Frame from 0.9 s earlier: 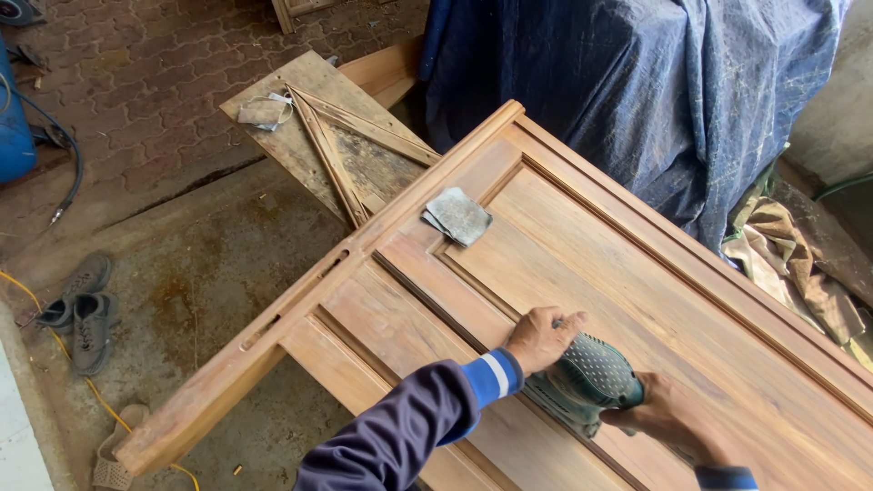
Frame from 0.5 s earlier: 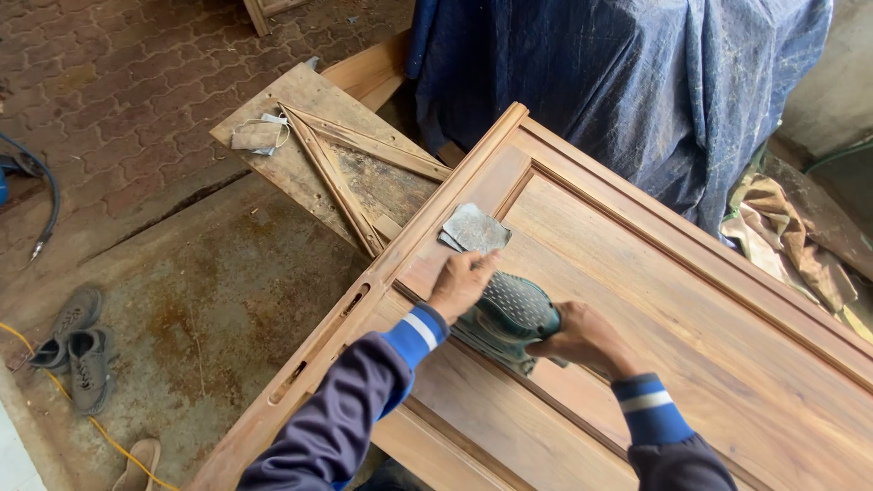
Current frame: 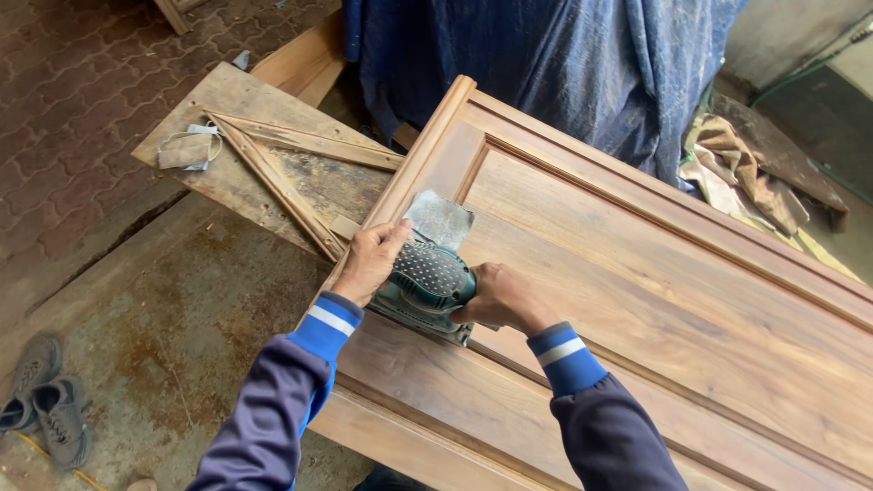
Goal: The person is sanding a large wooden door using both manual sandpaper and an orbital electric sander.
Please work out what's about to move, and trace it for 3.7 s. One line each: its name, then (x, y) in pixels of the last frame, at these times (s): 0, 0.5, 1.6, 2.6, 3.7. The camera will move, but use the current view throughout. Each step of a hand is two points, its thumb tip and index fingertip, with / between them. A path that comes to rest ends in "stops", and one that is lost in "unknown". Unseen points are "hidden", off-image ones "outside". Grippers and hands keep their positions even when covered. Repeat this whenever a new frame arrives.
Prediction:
teal electric sander: (428, 285) (545, 335) outside (678, 474) outside
left hand: (408, 225)/(407, 249) (530, 271)/(522, 296) outside (676, 426)/(663, 444) outside
right hand: (457, 318)/(463, 301) (572, 367)/(572, 347) outside outside/(706, 480) outside

